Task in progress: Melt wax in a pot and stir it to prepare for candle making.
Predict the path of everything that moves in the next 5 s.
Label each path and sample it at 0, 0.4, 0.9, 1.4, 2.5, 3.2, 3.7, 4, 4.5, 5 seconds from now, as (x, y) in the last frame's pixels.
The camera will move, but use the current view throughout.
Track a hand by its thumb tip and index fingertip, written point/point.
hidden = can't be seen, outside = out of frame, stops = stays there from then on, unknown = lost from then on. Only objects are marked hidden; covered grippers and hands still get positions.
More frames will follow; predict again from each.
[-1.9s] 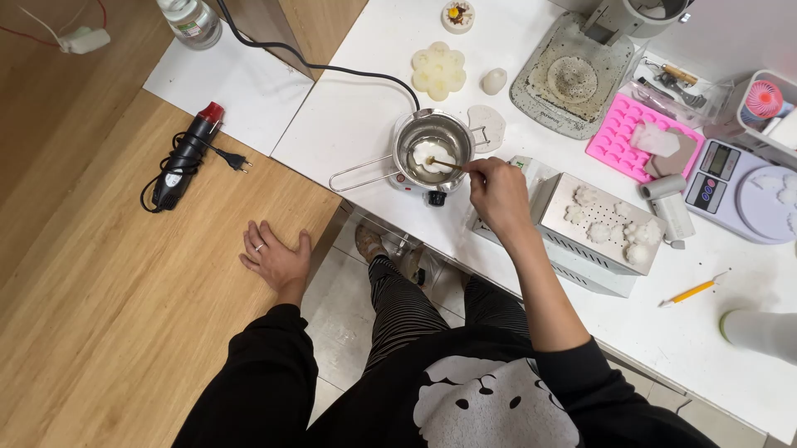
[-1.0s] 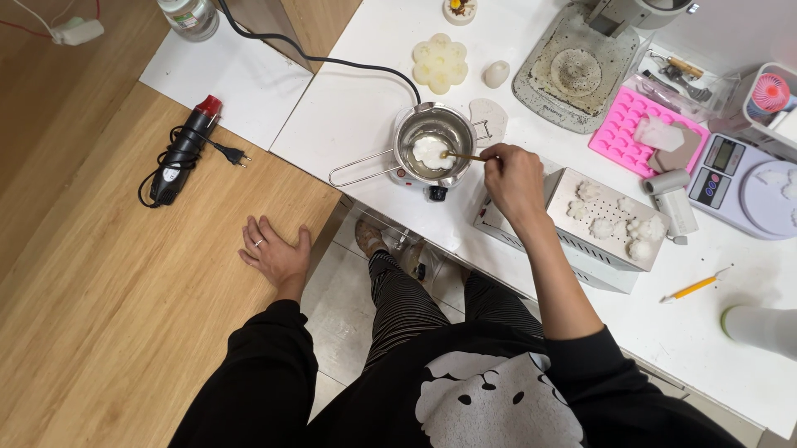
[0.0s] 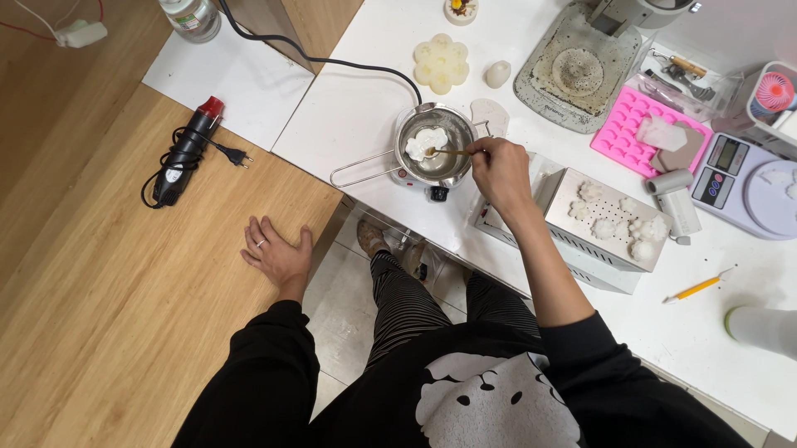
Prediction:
small gold stirring spoon: (450, 152) (461, 148) (459, 151) (459, 166) (457, 158) (456, 151) (455, 154) (452, 157) stops
left hand: (306, 230)/(265, 218) (305, 229)/(265, 218) (306, 229)/(266, 219) (306, 229)/(265, 218) (307, 229)/(266, 219) (307, 230)/(266, 220) (415, 216)/(403, 208) (439, 195)/(429, 194) (435, 194)/(432, 196) (307, 229)/(268, 212)

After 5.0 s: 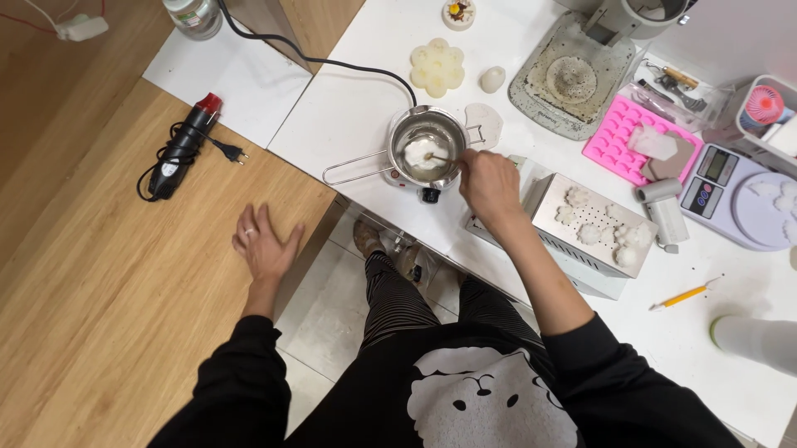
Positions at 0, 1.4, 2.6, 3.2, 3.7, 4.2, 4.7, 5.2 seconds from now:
right hand: (466, 167)/(459, 163) (462, 161)/(459, 159) (459, 165)/(451, 156) (460, 169)/(451, 160) (459, 149)/(454, 144) (466, 164)/(456, 157) (467, 160)/(456, 153) (467, 154)/(461, 147)

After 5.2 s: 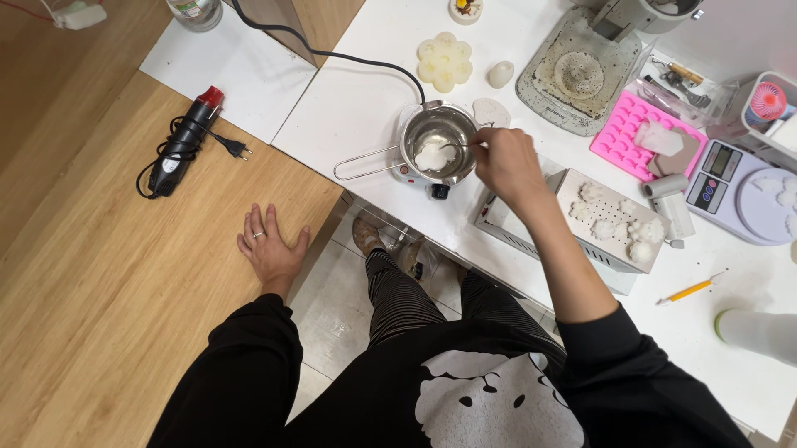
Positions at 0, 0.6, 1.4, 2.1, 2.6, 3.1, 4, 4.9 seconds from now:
small gold stirring spoon: (460, 144) (465, 157) (471, 147) (457, 157) (467, 146) (477, 140) (445, 158) (465, 152)
right hand: (477, 151)/(471, 143) (479, 146)/(476, 152) (502, 141)/(494, 150) (498, 150)/(489, 160) (508, 144)/(498, 152) (503, 147)/(497, 142) (457, 163)/(456, 161) (482, 148)/(479, 145)

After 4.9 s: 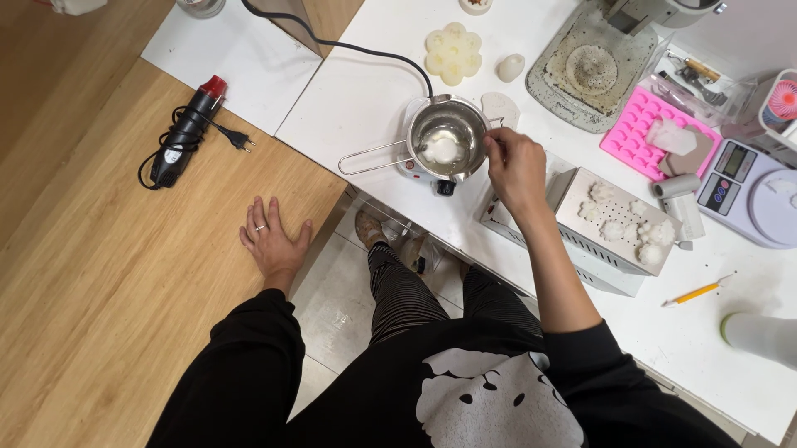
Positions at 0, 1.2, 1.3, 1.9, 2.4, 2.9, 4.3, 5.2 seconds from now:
small gold stirring spoon: (472, 144) (449, 149) (451, 134) (456, 126) (456, 130) (463, 131) (455, 142) (474, 152)
right hand: (489, 140)/(487, 136) (466, 137)/(462, 140) (467, 131)/(461, 128) (471, 126)/(464, 122) (471, 131)/(464, 123) (483, 135)/(475, 129) (468, 163)/(460, 149) (500, 158)/(492, 150)

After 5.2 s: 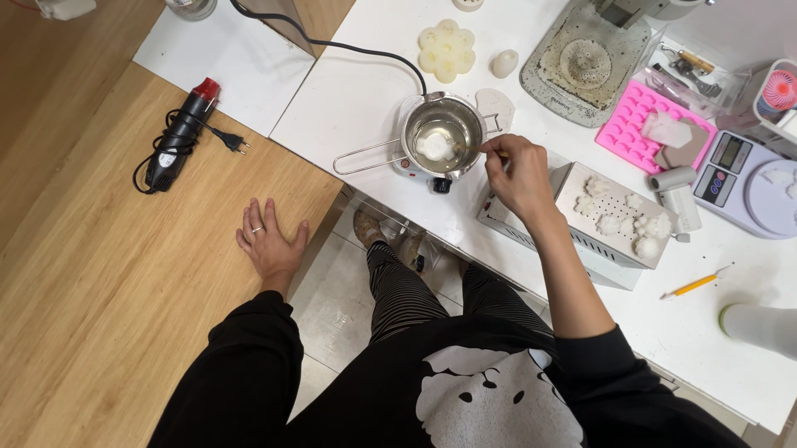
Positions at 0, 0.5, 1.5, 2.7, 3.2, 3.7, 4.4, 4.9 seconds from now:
small gold stirring spoon: (468, 148) (472, 142) (476, 132) (473, 138) (470, 135) (466, 134) stops
right hand: (494, 154)/(486, 146) (490, 142)/(482, 140) (497, 128)/(492, 112) (501, 134)/(492, 129) (499, 135)/(490, 129) (494, 133)/(486, 131) (495, 137)/(485, 131) (489, 143)/(482, 135)

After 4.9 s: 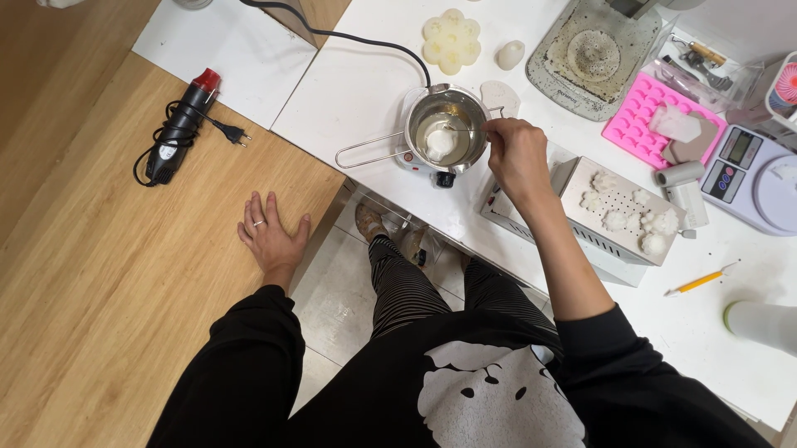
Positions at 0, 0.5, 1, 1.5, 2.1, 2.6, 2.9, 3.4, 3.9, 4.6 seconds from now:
small gold stirring spoon: (466, 129) (463, 127) (465, 121) (471, 121) (467, 126) (464, 125) (463, 123) (464, 114) (462, 113) (461, 123)
left hand: (309, 219)/(273, 193) (309, 218)/(271, 193) (308, 218)/(272, 193) (308, 217)/(272, 192) (307, 218)/(271, 192) (308, 217)/(270, 192) (308, 217)/(270, 192) (307, 217)/(270, 191) (308, 216)/(271, 191) (323, 173)/(281, 139)
right hand: (493, 136)/(486, 127) (488, 132)/(481, 123) (484, 114)/(481, 113) (504, 115)/(493, 112) (491, 135)/(483, 125) (489, 133)/(481, 123) (485, 129)/(479, 120) (494, 106)/(483, 105) (492, 94)/(486, 96) (479, 123)/(473, 116)

